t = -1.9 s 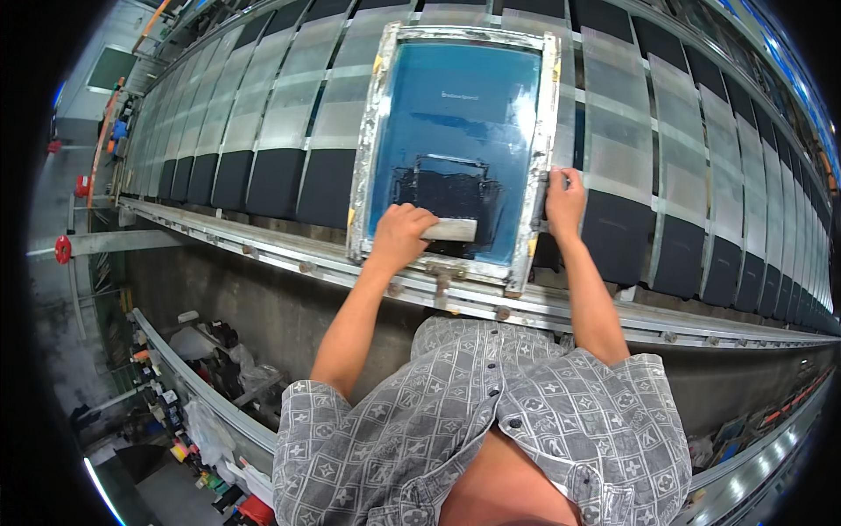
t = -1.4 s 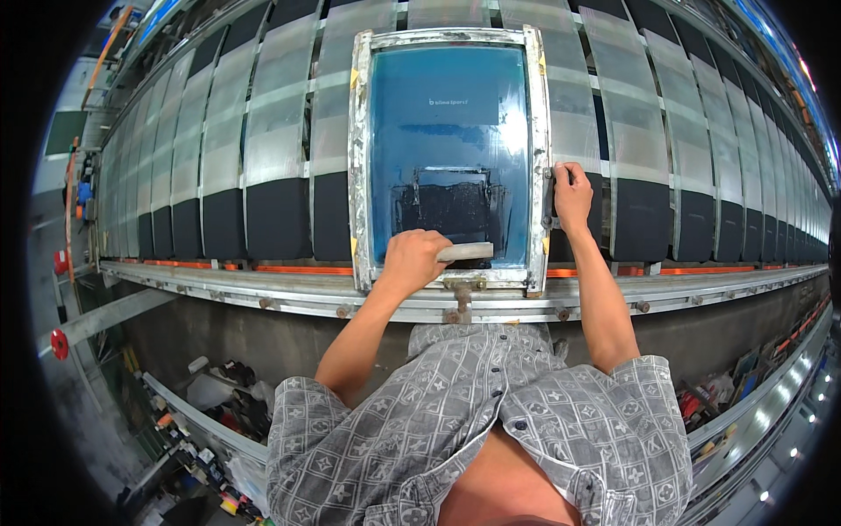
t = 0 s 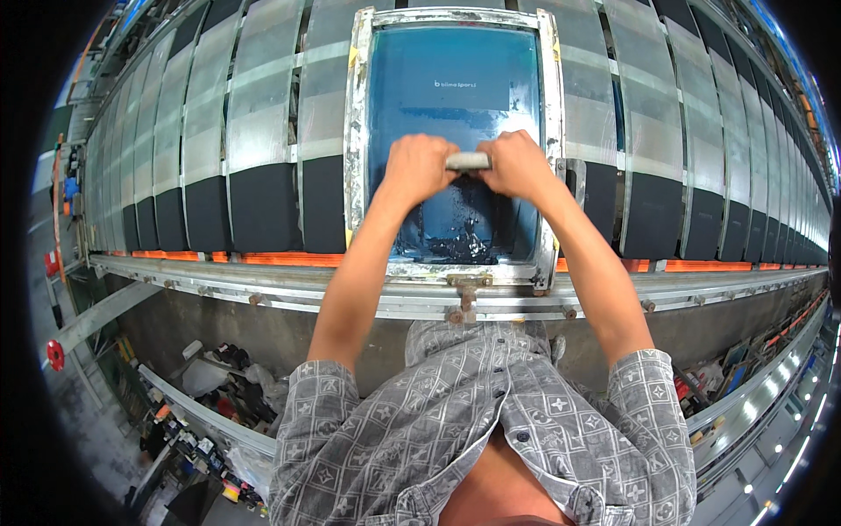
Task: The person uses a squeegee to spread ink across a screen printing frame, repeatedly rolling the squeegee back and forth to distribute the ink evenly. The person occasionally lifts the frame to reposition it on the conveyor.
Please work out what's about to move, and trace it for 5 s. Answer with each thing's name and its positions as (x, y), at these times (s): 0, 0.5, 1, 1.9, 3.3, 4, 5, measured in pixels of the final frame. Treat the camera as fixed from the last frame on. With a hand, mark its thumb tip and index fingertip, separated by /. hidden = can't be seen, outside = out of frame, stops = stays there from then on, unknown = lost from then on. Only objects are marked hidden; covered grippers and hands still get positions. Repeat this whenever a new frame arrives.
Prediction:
metal screen printing frame with blue mesh: (453, 142) (455, 140) (411, 134) (330, 149) (330, 149) (287, 144) (256, 159)
grey ink-stained squeegee: (464, 162) (462, 164) (415, 245) (339, 171) (342, 210) (291, 238) (259, 170)
left hand: (455, 174)/(452, 160) (448, 174)/(449, 159) (391, 258)/(407, 239) (330, 184)/(323, 173) (330, 222)/(324, 211) (282, 248)/(281, 234) (253, 182)/(251, 172)
right hand: (478, 174)/(485, 164) (574, 147)/(583, 145) (539, 135)/(541, 140) (362, 150)/(377, 140) (373, 193)/(388, 167) (390, 130)/(399, 137) (268, 179)/(272, 169)

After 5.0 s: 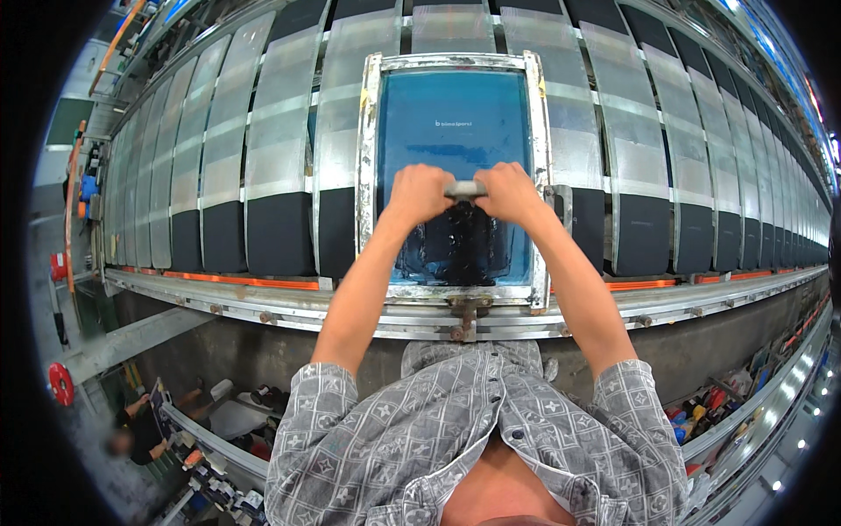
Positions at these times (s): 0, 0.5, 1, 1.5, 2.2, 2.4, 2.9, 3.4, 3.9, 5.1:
metal screen printing frame with blue mesh: (455, 175) (455, 175) (455, 175) (451, 175) (367, 170) (374, 170) (354, 178) (354, 178) (354, 178) (279, 191)
grey ink-stained squeegee: (463, 189) (459, 188) (463, 263) (460, 232) (364, 255) (373, 260) (356, 183) (354, 184) (356, 226) (260, 257)
left hand: (450, 202)/(447, 190) (449, 201)/(444, 189) (452, 272)/(447, 263) (435, 243)/(454, 228) (354, 265)/(350, 258) (360, 272)/(354, 264) (350, 195)/(342, 185) (344, 197)/(337, 189) (348, 240)/(338, 228) (258, 263)/(254, 256)
right hand: (477, 201)/(482, 191) (478, 198)/(481, 188) (474, 281)/(481, 259) (556, 175)/(558, 179) (467, 173)/(468, 183) (474, 178)/(477, 180) (364, 193)/(372, 179) (365, 197)/(369, 185) (402, 195)/(420, 178) (326, 185)/(341, 182)

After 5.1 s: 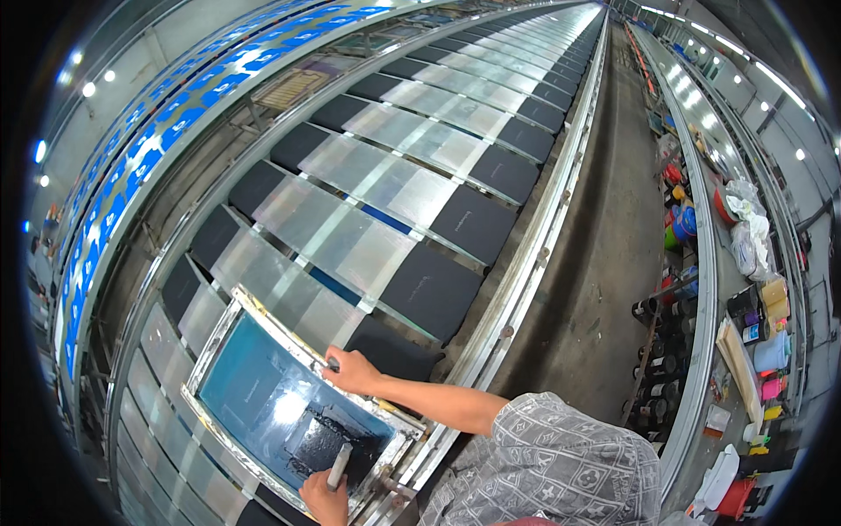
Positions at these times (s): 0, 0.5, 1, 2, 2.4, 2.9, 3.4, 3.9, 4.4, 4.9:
metal screen printing frame with blue mesh: (296, 410) (302, 388) (295, 375) (292, 376) (292, 378) (289, 376) (294, 418) (296, 417) (283, 422) (283, 422)
grey ink-stained squeegee: (336, 471) (332, 495) (334, 508) (334, 503) (335, 502) (336, 499) (356, 477) (355, 444) (291, 423) (294, 421)
left hand: (340, 477)/(331, 474) (332, 502)/(324, 487) (334, 511)/(326, 499) (335, 506)/(324, 494) (335, 505)/(325, 494) (334, 502)/(325, 492) (342, 497)/(341, 477) (361, 461)/(350, 450) (296, 434)/(287, 431) (296, 433)/(288, 431)
right hand: (323, 370)/(329, 360) (318, 384)/(320, 371) (319, 387)/(319, 375) (320, 383)/(320, 373) (320, 383)/(322, 372) (320, 379)/(321, 369) (329, 370)/(328, 360) (337, 353)/(338, 346) (301, 424)/(296, 412) (309, 418)/(301, 411)

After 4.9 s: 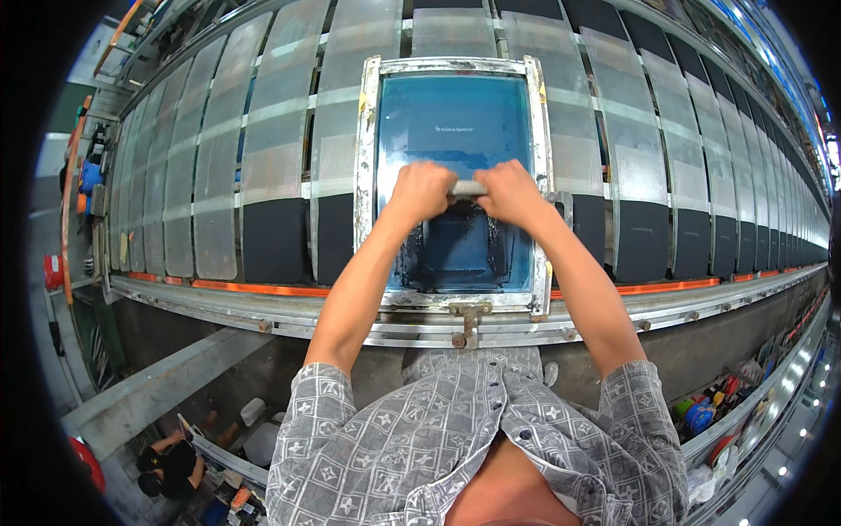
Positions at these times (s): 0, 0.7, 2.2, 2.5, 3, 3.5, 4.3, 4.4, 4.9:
metal screen printing frame with blue mesh: (455, 179) (453, 182) (350, 187) (350, 187) (350, 187) (367, 185) (283, 199) (283, 196) (270, 198)
grey ink-stained squeegee: (464, 189) (458, 213) (357, 205) (354, 235) (362, 270) (350, 254) (264, 269) (267, 269) (266, 191)
left hand: (451, 198)/(445, 189) (446, 220)/(451, 209) (351, 217)/(346, 208) (346, 246)/(341, 237) (351, 268)/(348, 258) (331, 260)/(342, 245) (259, 273)/(256, 265) (261, 276)/(258, 267) (263, 204)/(261, 190)
right hand: (481, 202)/(482, 190) (552, 181)/(555, 185) (365, 214)/(373, 202) (371, 245)/(372, 233) (372, 274)/(381, 253) (465, 169)/(476, 172) (351, 185)/(366, 186) (351, 186)/(364, 188) (273, 202)/(282, 192)

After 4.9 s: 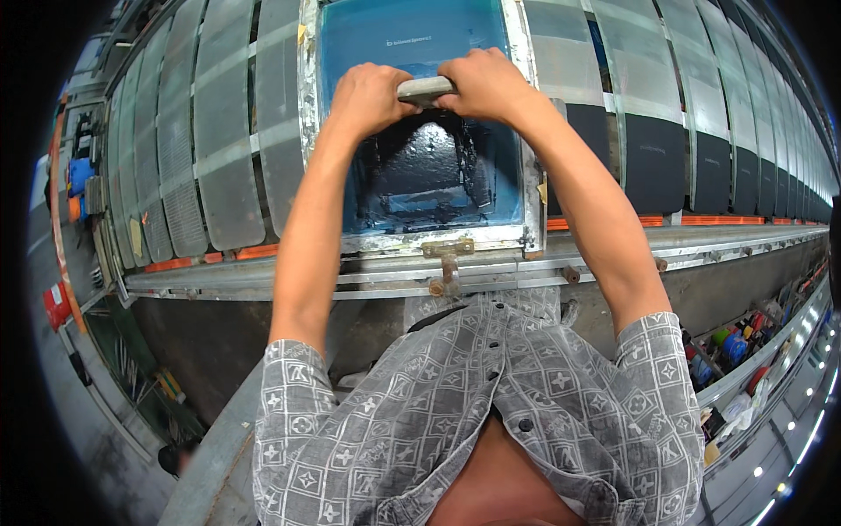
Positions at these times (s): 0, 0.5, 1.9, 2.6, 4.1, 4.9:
metal screen printing frame with blue mesh: (423, 105) (423, 105) (427, 70) (321, 473) (189, 404) (164, 392)
grey ink-stained squeegee: (423, 89) (424, 111) (470, 233) (474, 501) hidden hidden
left hand: (417, 109)/(410, 90) (415, 130)/(409, 117) (463, 249)/(452, 235) (486, 510)/(454, 499) (226, 429)/(218, 413) (186, 404)/(186, 396)
right hand: (443, 104)/(453, 92) (447, 127)/(448, 112) (589, 78)/(583, 93) (500, 271)/(486, 252) (191, 510)/(192, 512) (102, 391)/(105, 390)

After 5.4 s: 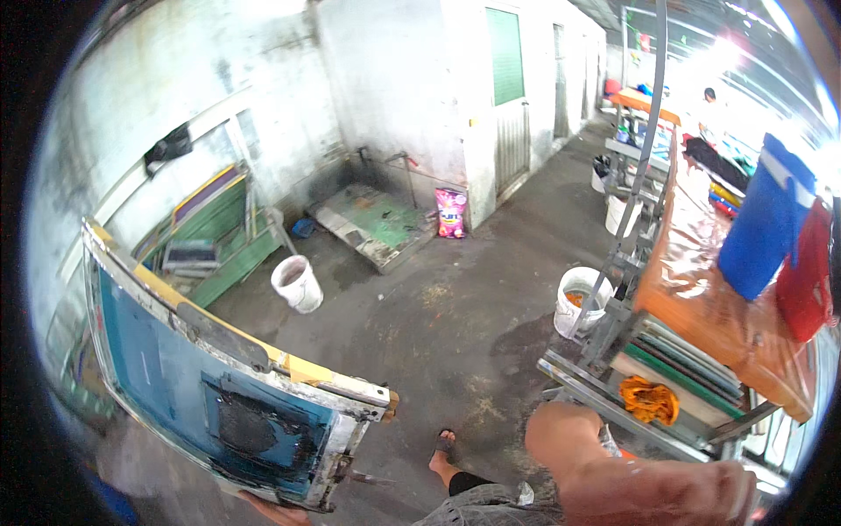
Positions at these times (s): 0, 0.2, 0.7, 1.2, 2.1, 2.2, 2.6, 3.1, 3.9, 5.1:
metal screen printing frame with blue mesh: (223, 381) (245, 306) (379, 195) (506, 148) (635, 159) (651, 161) (708, 165) (766, 218) (823, 285) hidden
grey ink-stained squeegee: hidden hidden (325, 237) (454, 171) (602, 141) (620, 144) (682, 154) (750, 208) (807, 278) hidden
left hand: (238, 499)/(238, 474) (242, 396)/(249, 387) (330, 237)/(338, 243) (455, 170)/(454, 175) (603, 140)/(603, 144) (619, 142)/(619, 146) (681, 150)/(681, 155) (750, 202)/(748, 209) (809, 273)/(807, 280) unknown

